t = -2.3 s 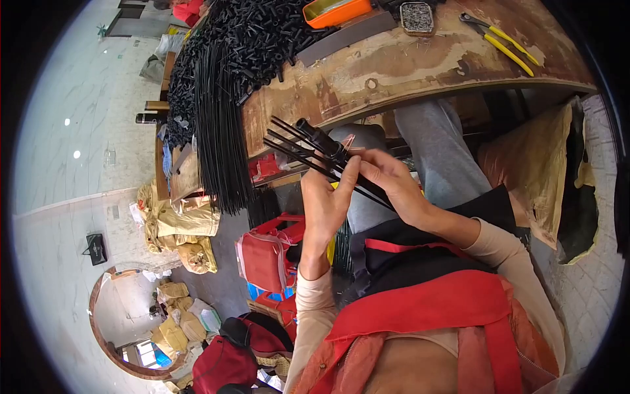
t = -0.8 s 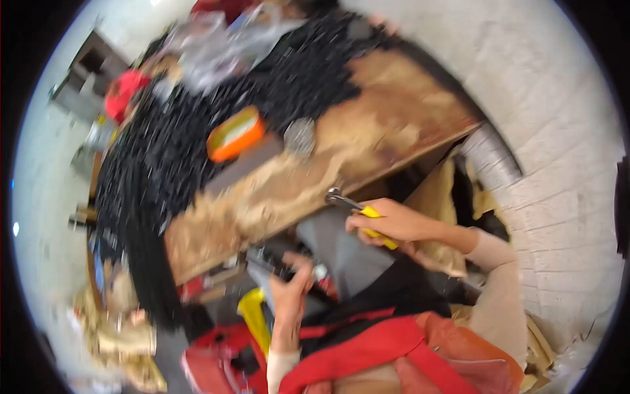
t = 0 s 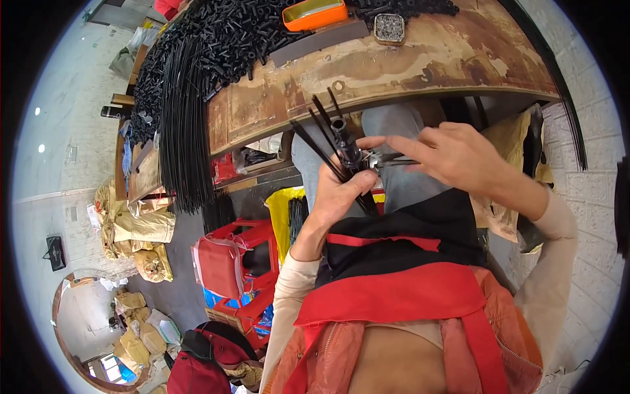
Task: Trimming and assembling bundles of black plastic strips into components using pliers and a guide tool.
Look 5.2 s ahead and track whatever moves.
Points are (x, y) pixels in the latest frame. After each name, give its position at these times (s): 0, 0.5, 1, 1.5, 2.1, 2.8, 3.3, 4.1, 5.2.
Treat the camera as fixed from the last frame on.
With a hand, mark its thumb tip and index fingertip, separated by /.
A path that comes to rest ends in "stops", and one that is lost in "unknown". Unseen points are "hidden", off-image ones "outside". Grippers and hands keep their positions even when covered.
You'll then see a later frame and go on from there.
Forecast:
bundle of black umbrella ribs: (348, 167) (350, 168) (350, 176) (350, 164) (334, 167) (336, 163) (337, 169) (342, 171) (339, 162)
yellow-handled pliers: (406, 161) (415, 169) (417, 182) (410, 171) (399, 158) (387, 140) (387, 145) (402, 182) (402, 180)
left hand: (373, 173)/(374, 142) (370, 169)/(379, 144) (367, 179)/(383, 153) (368, 164)/(368, 162) (347, 156)/(345, 155) (356, 156)/(350, 155) (355, 166)/(348, 163) (357, 172)/(359, 165) (361, 165)/(370, 145)
right hand: (422, 162)/(395, 141) (432, 190)/(423, 165) (414, 163)/(435, 215) (411, 155)/(438, 181) (408, 158)/(385, 132) (402, 137)/(375, 107) (406, 138)/(381, 112) (417, 218)/(412, 198) (419, 210)/(403, 197)

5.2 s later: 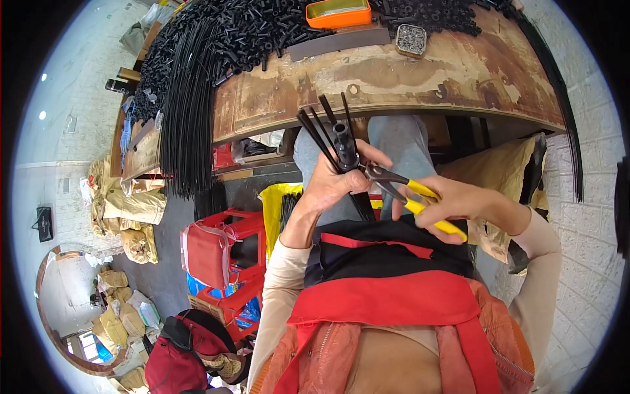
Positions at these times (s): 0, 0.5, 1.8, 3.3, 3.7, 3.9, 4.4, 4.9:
bundle of black umbrella ribs: (346, 167) (350, 172) (340, 168) (340, 129) (342, 131) (344, 144) (335, 176) (333, 167)
yellow-handled pliers: (411, 195) (420, 191) (416, 165) (412, 47) (413, 28) (427, 17) (402, 139) (443, 36)
left hand: (369, 174)/(378, 154) (378, 185)/(387, 159) (368, 172)/(375, 150) (348, 116)/(357, 106) (356, 123)/(364, 112) (362, 140)/(369, 125) (323, 172)/(366, 136) (325, 164)/(362, 139)
right hand: (420, 224)/(405, 209) (430, 221)/(414, 195) (425, 178)/(419, 167) (423, 56)/(417, 46) (415, 36)/(417, 35) (414, 28)/(415, 33) (375, 160)/(372, 153) (422, 43)/(420, 42)

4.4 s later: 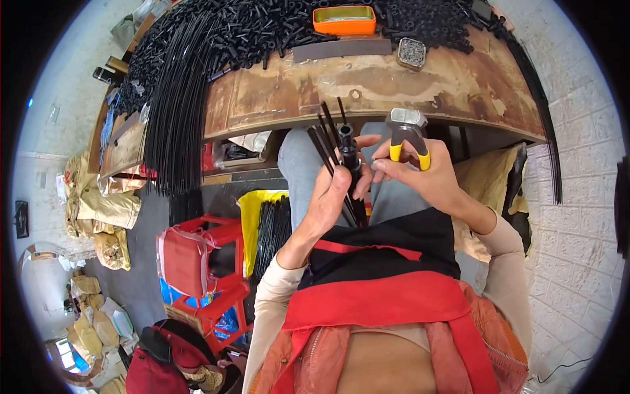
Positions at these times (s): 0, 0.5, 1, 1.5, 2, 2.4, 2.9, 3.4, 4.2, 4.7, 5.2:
bundle of black umbrella ribs: (346, 175) (344, 167) (356, 148) (342, 172) (345, 175) (338, 165) (341, 152) (338, 164) (347, 164) stops
yellow-handled pliers: (409, 144) (447, 53) (443, 55) (430, 93) (411, 150) (417, 54) (416, 36) (426, 55) (405, 136) (407, 137) (418, 176)
left hand: (342, 169)/(373, 140) (342, 163)/(369, 143) (354, 143)/(377, 134) (342, 163)/(370, 146) (330, 166)/(367, 143) (326, 155)/(360, 139) (332, 139)/(366, 133) (330, 151)/(364, 137) (338, 153)/(368, 133) (344, 153)/(370, 130) (339, 149)/(381, 147)
right hand: (383, 162)/(380, 156) (425, 59)/(422, 57) (424, 58)/(418, 58) (405, 115)/(400, 111) (377, 164)/(378, 156) (420, 62)/(421, 58) (416, 51)/(421, 53) (409, 64)/(409, 69) (377, 155)/(369, 158) (376, 157)/(371, 157) (412, 186)/(410, 184)

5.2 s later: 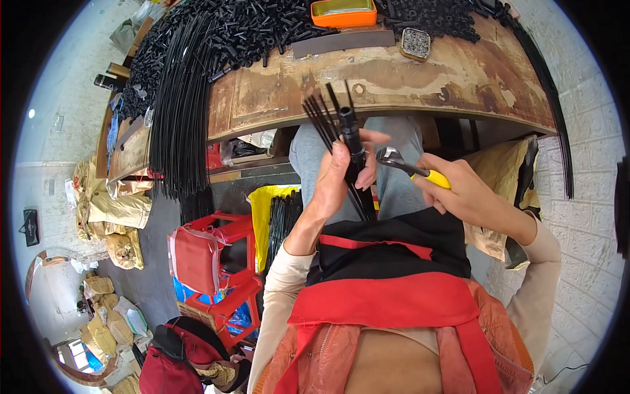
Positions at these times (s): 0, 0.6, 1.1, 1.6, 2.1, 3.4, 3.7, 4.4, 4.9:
bundle of black umbrella ribs: (348, 163) (360, 167) (363, 156) (325, 138) (352, 158) (378, 181) (378, 183) (390, 160) (396, 149)
yellow-handled pliers: (423, 172) (427, 176) (430, 156) (431, 85) (443, 78) stops
left hand: (339, 145)/(386, 141) (349, 156)/(385, 161) (349, 141)/(387, 149) (288, 97)/(318, 91) (220, 155)/(243, 134) (382, 173)/(370, 166) (383, 181)/(370, 170) (385, 152)/(388, 141) (402, 142)/(403, 136)
right hand: (418, 181)/(417, 179) (424, 188)/(440, 198) (432, 170)/(429, 159) (428, 105)/(428, 85) (449, 187)/(438, 152) (381, 180)/(391, 165) (389, 184)/(398, 167) (413, 125)/(413, 116) (437, 36)/(443, 31)

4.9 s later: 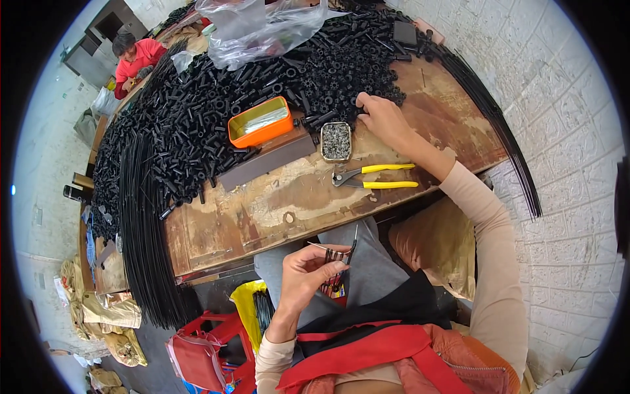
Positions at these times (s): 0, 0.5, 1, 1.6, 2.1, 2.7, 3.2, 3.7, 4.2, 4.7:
bundle of black umbrella ribs: (335, 273) (340, 282) (336, 306) (335, 309) (352, 308) (371, 284) (312, 306) (294, 300) (291, 295) (292, 287)
black plastic notched cap: hidden (345, 240) (348, 275) (346, 281) (375, 274) (380, 270) (284, 273) (251, 264) (247, 265) (250, 255)
left hand: (340, 264)/(339, 257) (354, 272)/(358, 250) (347, 295)/(349, 269) (346, 290)/(343, 272) (359, 284)/(361, 273) (379, 284)/(365, 275) (312, 285)/(266, 260) (269, 276)/(251, 250) (257, 275)/(252, 252) (258, 259)/(254, 240)
right hand: (361, 113)/(366, 105) (357, 239)/(343, 230) (361, 271)/(354, 266) (362, 284)/(357, 275) (381, 285)/(386, 274) (385, 283)/(393, 273) (318, 281)/(312, 270) (286, 282)/(289, 284) (290, 278)/(292, 280) (301, 269)/(302, 269)

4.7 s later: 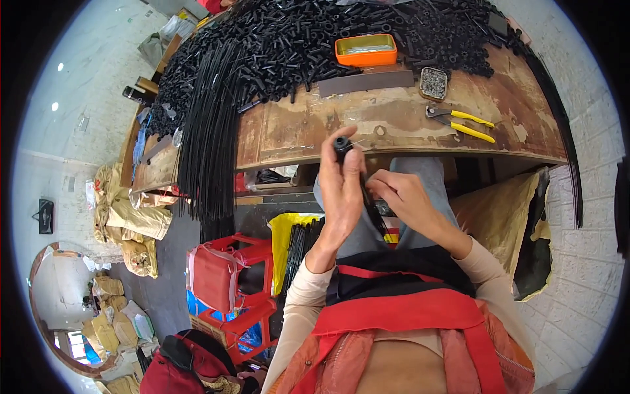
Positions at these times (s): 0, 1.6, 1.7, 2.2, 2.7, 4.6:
bundle of black umbrella ribs: (366, 195) (371, 223) (370, 224) (377, 226) stops
yellow-handled pliers: (459, 120) (433, 194) (432, 196) (430, 200) (430, 207) (419, 218)
black plastic notched cap: (342, 145) (366, 199) (365, 203) (373, 203) (373, 205) (367, 202)
left hand: (350, 149)/(349, 133) (389, 206)/(390, 178) (389, 209)/(391, 177) (399, 217)/(399, 176) (397, 223)/(400, 186) (386, 219)/(399, 192)
right hand: (376, 184)/(375, 186) (441, 196)/(423, 165) (437, 196)/(419, 169) (428, 198)/(415, 168) (434, 203)/(420, 182) (431, 242)/(420, 212)

